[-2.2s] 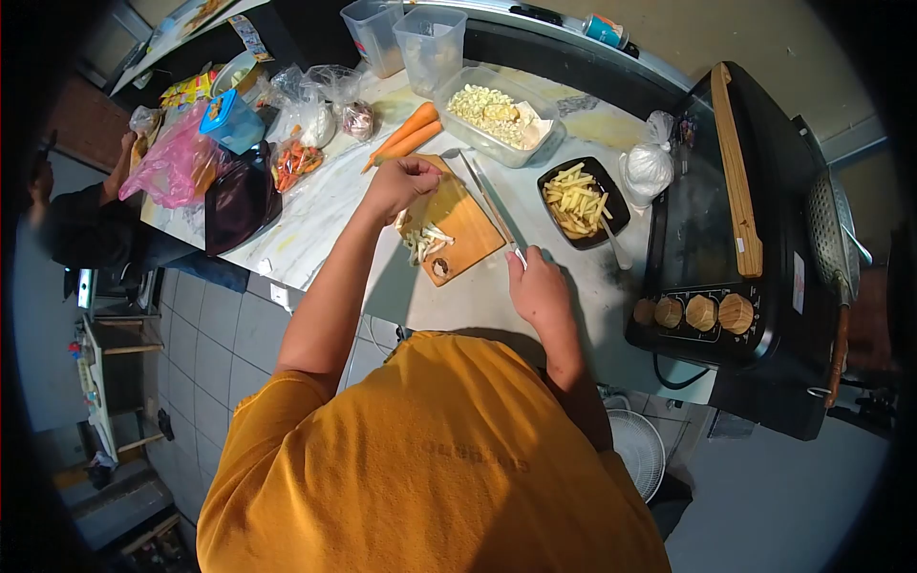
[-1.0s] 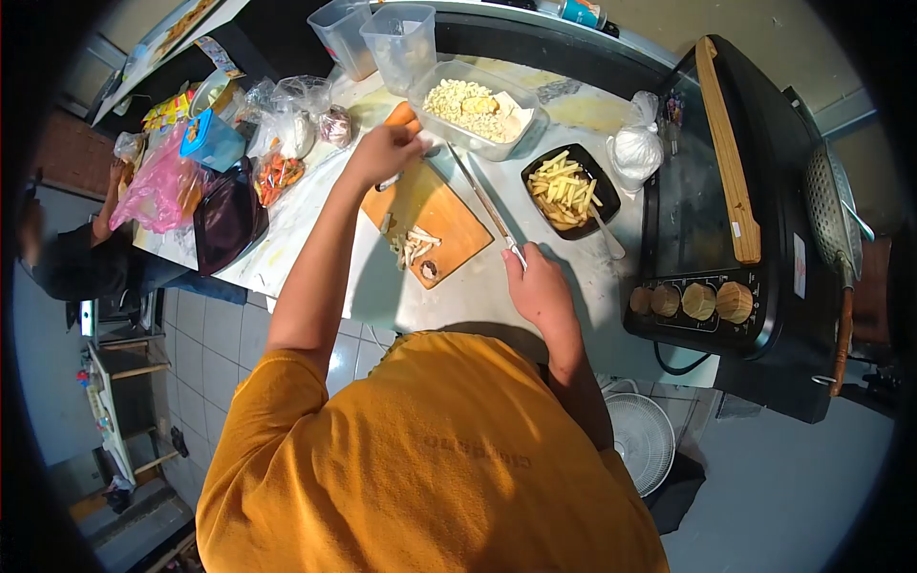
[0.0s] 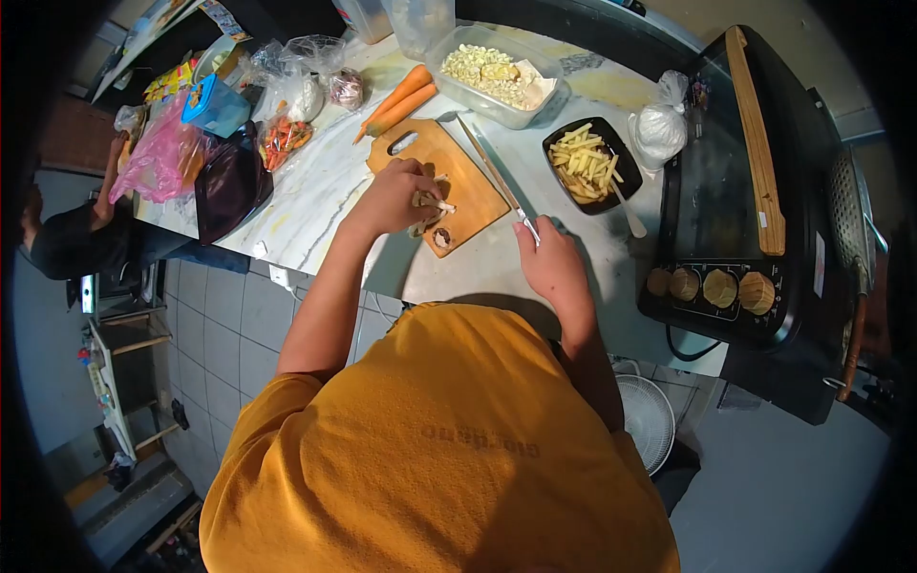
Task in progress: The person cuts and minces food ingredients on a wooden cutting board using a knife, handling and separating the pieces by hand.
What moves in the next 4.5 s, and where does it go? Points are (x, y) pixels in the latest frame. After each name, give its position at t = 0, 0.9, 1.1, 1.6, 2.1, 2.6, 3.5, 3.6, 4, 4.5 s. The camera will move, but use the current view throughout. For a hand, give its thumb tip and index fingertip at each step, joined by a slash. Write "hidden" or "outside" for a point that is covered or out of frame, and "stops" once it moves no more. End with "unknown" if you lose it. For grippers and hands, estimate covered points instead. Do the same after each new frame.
long kitchen knife with white handle: (500, 180) (502, 179) (495, 183) (474, 190) (473, 190) (465, 184) (460, 181) (465, 185) (469, 186) (459, 187)
left hand: (430, 210)/(438, 193) (428, 184)/(427, 171) (433, 185)/(433, 173) (439, 187)/(438, 175) (445, 186)/(439, 178) (444, 183)/(440, 176) (440, 184)/(438, 176) (440, 185)/(438, 175) (443, 189)/(435, 170) (433, 186)/(432, 179)
right hand: (518, 224)/(534, 237) (520, 224)/(533, 236) (513, 227)/(527, 236) (491, 230)/(508, 240) (490, 230)/(506, 241) (485, 232)/(502, 239) (482, 228)/(502, 233) (485, 232)/(505, 237) (488, 232)/(508, 238) (482, 234)/(499, 240)

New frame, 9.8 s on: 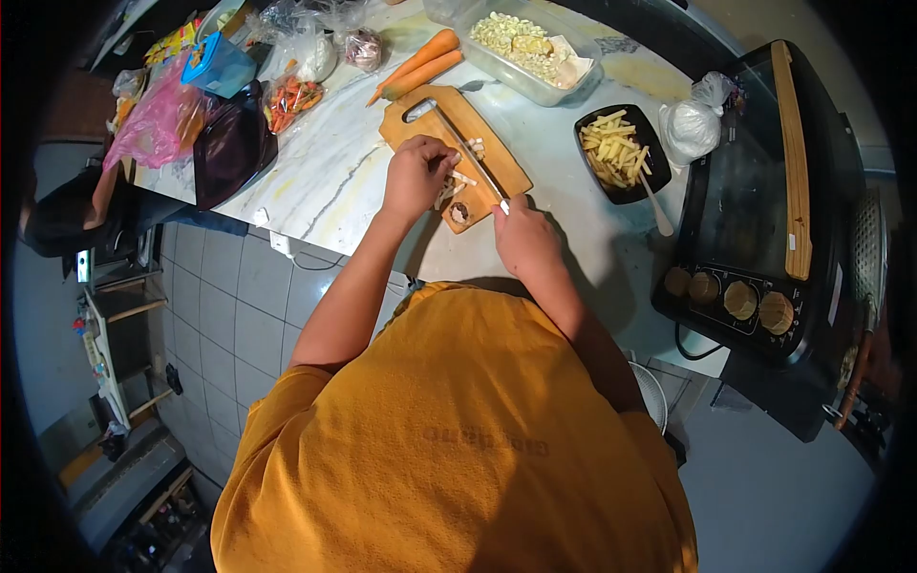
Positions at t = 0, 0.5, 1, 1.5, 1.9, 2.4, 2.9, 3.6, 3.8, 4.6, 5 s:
long kitchen knife with white handle: (474, 159) (480, 160) (472, 163) (469, 160) (489, 162) (489, 162) (507, 160) (516, 155) (518, 156) (538, 154) (536, 152)
left hand: (453, 159)/(448, 155) (452, 163)/(449, 151) (448, 159)/(446, 153) (449, 158)/(444, 154) (455, 153)/(446, 151) (452, 161)/(451, 149) (484, 159)/(469, 140) (470, 152)/(469, 143) (462, 143)/(459, 143) (510, 24)/(507, 16) (499, 64)/(495, 55)
right hand: (495, 209)/(514, 214) (501, 211)/(517, 218) (494, 212)/(511, 218) (490, 209)/(509, 213) (508, 210)/(527, 217) (510, 208)/(528, 216) (523, 205)/(541, 211) (531, 203)/(549, 211) (533, 205)/(549, 212) (551, 204)/(563, 216) (549, 204)/(561, 215)

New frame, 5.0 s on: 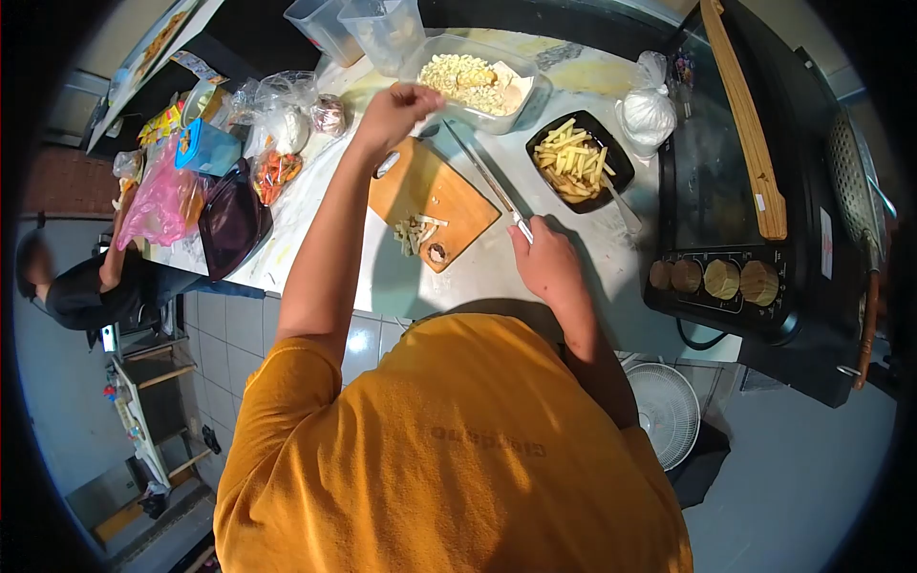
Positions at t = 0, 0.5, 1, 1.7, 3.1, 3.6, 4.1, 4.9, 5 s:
long kitchen knife with white handle: (491, 182) (484, 187) (488, 185) (497, 183) (486, 186) (497, 185) (487, 192) (460, 206) (457, 205)
left hand: (440, 108)/(436, 100) (439, 209)/(429, 199) (442, 188)/(430, 185) (435, 80)/(429, 79) (431, 230)/(432, 218) (429, 228)/(430, 203) (441, 211)/(438, 202) (438, 211)/(431, 210) (438, 211)/(432, 210)
right hand: (512, 229)/(529, 236) (505, 231)/(522, 238) (510, 229)/(527, 238) (517, 229)/(533, 238) (508, 231)/(527, 239) (516, 230)/(533, 238) (507, 235)/(526, 242) (484, 247)/(502, 257) (482, 247)/(501, 256)

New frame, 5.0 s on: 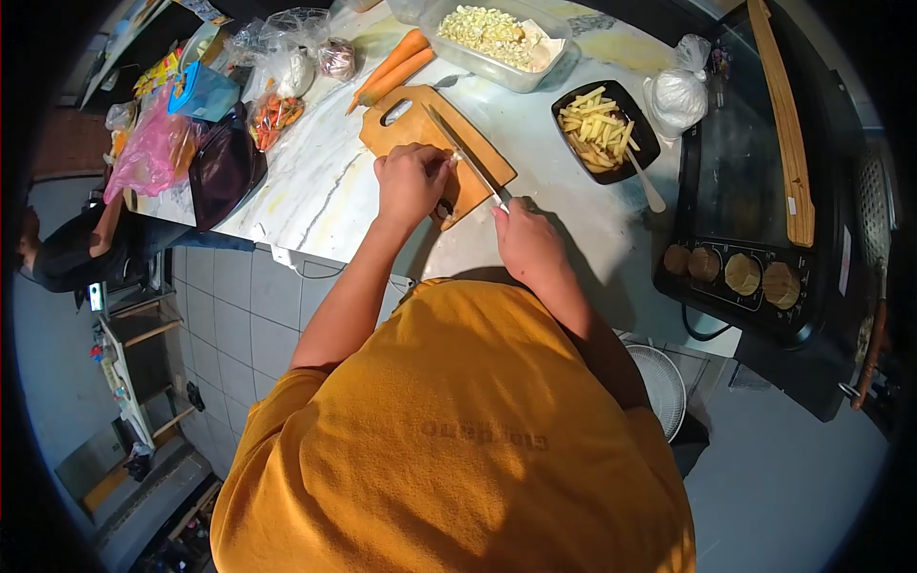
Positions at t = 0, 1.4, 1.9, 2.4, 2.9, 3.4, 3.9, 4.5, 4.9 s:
long kitchen knife with white handle: (471, 160) (462, 160) (461, 160) (459, 155) (457, 159) (455, 159) (453, 156) (453, 161) (453, 164)
right hand: (496, 207)/(514, 219) (490, 206)/(507, 213) (487, 206)/(507, 212) (485, 202)/(505, 206) (484, 205)/(504, 210) (482, 206)/(501, 212) (477, 200)/(498, 205) unknown

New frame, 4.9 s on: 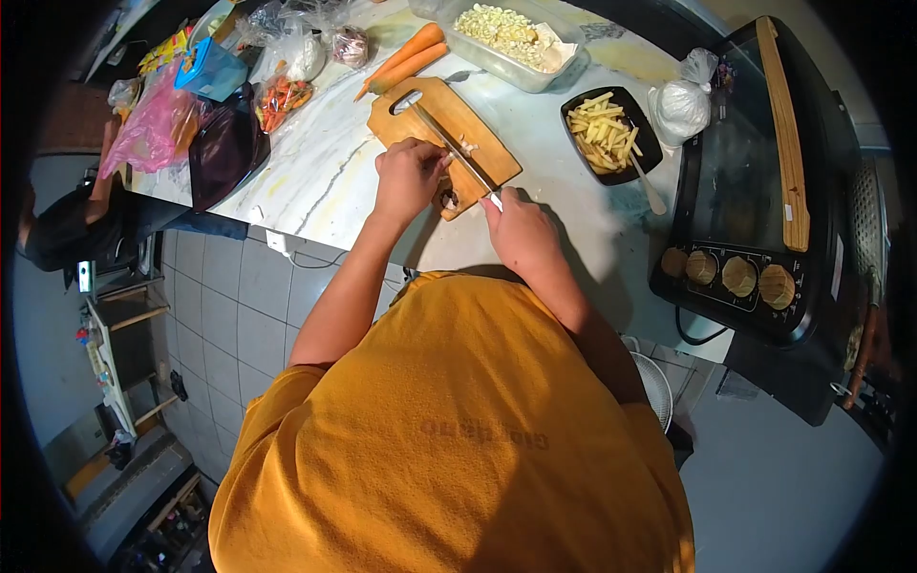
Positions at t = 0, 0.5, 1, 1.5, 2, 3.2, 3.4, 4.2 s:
long kitchen knife with white handle: (461, 156) (457, 152) (469, 157) (460, 157) (455, 154) (491, 151) (487, 153) (498, 152)
left hand: (443, 161)/(439, 154) (445, 161)/(441, 158) (445, 158)/(436, 155) (444, 159)/(436, 155) (443, 158)/(439, 156) (444, 153)/(446, 131) (453, 155)/(446, 128) (474, 150)/(461, 133)
right hand: (486, 201)/(505, 208) (483, 197)/(501, 203) (495, 199)/(514, 210) (485, 203)/(504, 208) (479, 196)/(498, 202) (506, 198)/(524, 206) stops

